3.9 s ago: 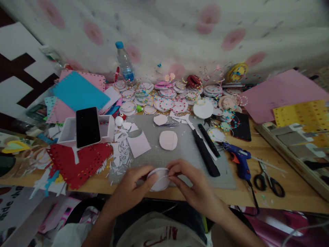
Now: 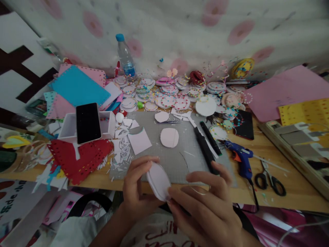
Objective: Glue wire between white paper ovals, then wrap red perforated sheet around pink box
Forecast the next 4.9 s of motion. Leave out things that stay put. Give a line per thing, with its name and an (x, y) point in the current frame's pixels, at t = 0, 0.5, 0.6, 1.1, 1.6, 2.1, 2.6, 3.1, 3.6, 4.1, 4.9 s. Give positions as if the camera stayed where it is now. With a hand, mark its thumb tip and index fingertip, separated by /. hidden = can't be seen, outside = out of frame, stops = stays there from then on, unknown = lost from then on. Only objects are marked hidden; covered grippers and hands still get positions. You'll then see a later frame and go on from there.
white paper oval with wire loop: (159, 181) (160, 180) (159, 180) (159, 182) (158, 162) (158, 137) (161, 143) (159, 147) (162, 153) (165, 158) (162, 155)
left hand: (170, 195)/(152, 165) (169, 194)/(149, 167) (169, 193)/(149, 167) (170, 199)/(148, 167) (169, 177)/(155, 149) (162, 152)/(156, 127) (163, 159)/(161, 131) (161, 164)/(158, 133) (148, 144)/(152, 136) (165, 149)/(168, 149) (157, 143)/(163, 140)
right hand: (172, 194)/(171, 195) (172, 191)/(171, 195) (171, 191)/(171, 196) (172, 190)/(169, 196) (188, 175)/(182, 173) (170, 137)/(170, 138) (166, 142)/(165, 142) (168, 143)/(163, 150) (166, 145)/(164, 153) (163, 147)/(164, 154) (164, 146)/(157, 144)

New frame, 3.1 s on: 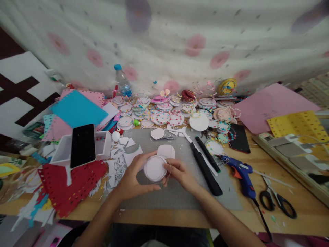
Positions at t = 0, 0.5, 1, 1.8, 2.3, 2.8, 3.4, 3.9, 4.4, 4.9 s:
white paper oval with wire loop: (155, 169) (158, 175) (161, 181) (158, 177) (157, 178) (157, 182) (154, 177) (154, 183) (154, 184) (155, 186)
left hand: (158, 187)/(154, 154) (143, 166)/(147, 158) (161, 171)/(164, 170) (152, 165)/(159, 161) (152, 172)/(153, 174) (152, 175)/(154, 173) (148, 170)/(144, 175) (148, 176)/(145, 182) (150, 176)/(144, 187) (151, 176)/(145, 189)
right hand: (164, 164)/(160, 171) (162, 166)/(161, 174) (160, 167)/(161, 175) (161, 167)/(154, 164) (163, 170)/(151, 161) (159, 171)/(151, 172) (160, 168)/(155, 164) (156, 173)/(163, 178) stops

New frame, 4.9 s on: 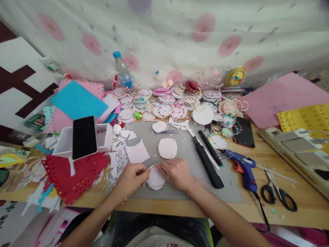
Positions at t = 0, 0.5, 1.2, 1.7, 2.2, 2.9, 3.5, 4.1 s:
left hand: (152, 169)/(146, 181) (152, 167)/(147, 179) (150, 168)/(146, 180) (149, 173)/(145, 177) (148, 165)/(148, 169) (149, 166)/(148, 173) (150, 166)/(148, 173) (143, 164)/(146, 169)

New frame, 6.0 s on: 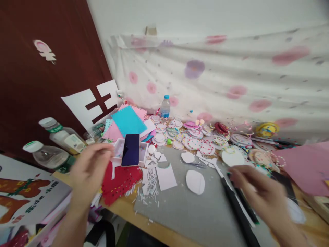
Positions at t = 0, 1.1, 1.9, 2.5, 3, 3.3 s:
black smartphone: (131, 150) (116, 149) (123, 143) (128, 138) stops
pale pink box with confetti: (130, 153) (193, 160) (190, 213) stops
right hand: (218, 173)/(216, 173) (208, 168)/(216, 178) (211, 216)/(218, 231) (169, 154)/(167, 154) (148, 144)/(149, 141) (153, 141)/(153, 142)

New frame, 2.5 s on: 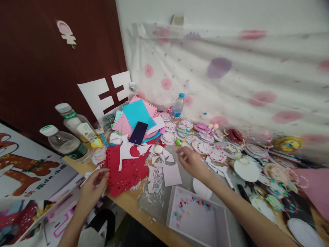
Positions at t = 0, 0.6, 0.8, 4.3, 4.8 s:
red perforated sheet: (127, 170) (127, 170) (126, 170) (154, 157) (201, 218)
left hand: (109, 173)/(109, 170) (113, 165)/(108, 159) (119, 165)/(108, 160) (146, 167)/(143, 161) (188, 199)/(187, 199)
right hand: (180, 155)/(178, 154) (157, 141)/(158, 138) (163, 139)/(163, 140) (275, 210)/(267, 197) (221, 216)/(221, 224)

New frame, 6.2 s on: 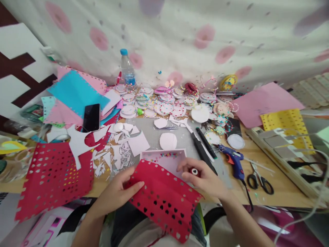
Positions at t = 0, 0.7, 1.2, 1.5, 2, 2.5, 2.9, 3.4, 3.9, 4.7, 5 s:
red perforated sheet: (162, 199) (148, 189) (142, 192) (142, 173) (152, 180) (136, 193) (147, 181) (152, 176) (153, 174) (151, 178) (152, 178)
small red craft punch: (194, 172) (192, 169) (186, 168) (179, 169) (181, 172) (189, 169) (175, 165) (173, 164) (173, 163) (169, 167) (170, 168)
left hand: (144, 182)/(147, 170) (147, 165)/(146, 163) (151, 164)/(153, 164) (149, 160)/(150, 153) (156, 182)/(153, 161) (141, 173)/(137, 174) (143, 167)/(147, 164) (141, 170)/(152, 163) (141, 169)/(155, 162) (145, 169)/(156, 162) (148, 169)/(157, 162)
right hand: (181, 172)/(180, 174) (190, 164)/(184, 164) (175, 170)/(174, 167) (182, 170)/(174, 159) (183, 182)/(176, 165) (191, 180)/(186, 162) (179, 175)/(169, 157) (175, 172)/(170, 160) (177, 171)/(170, 157) (169, 178)/(165, 171) (168, 178)/(166, 172)

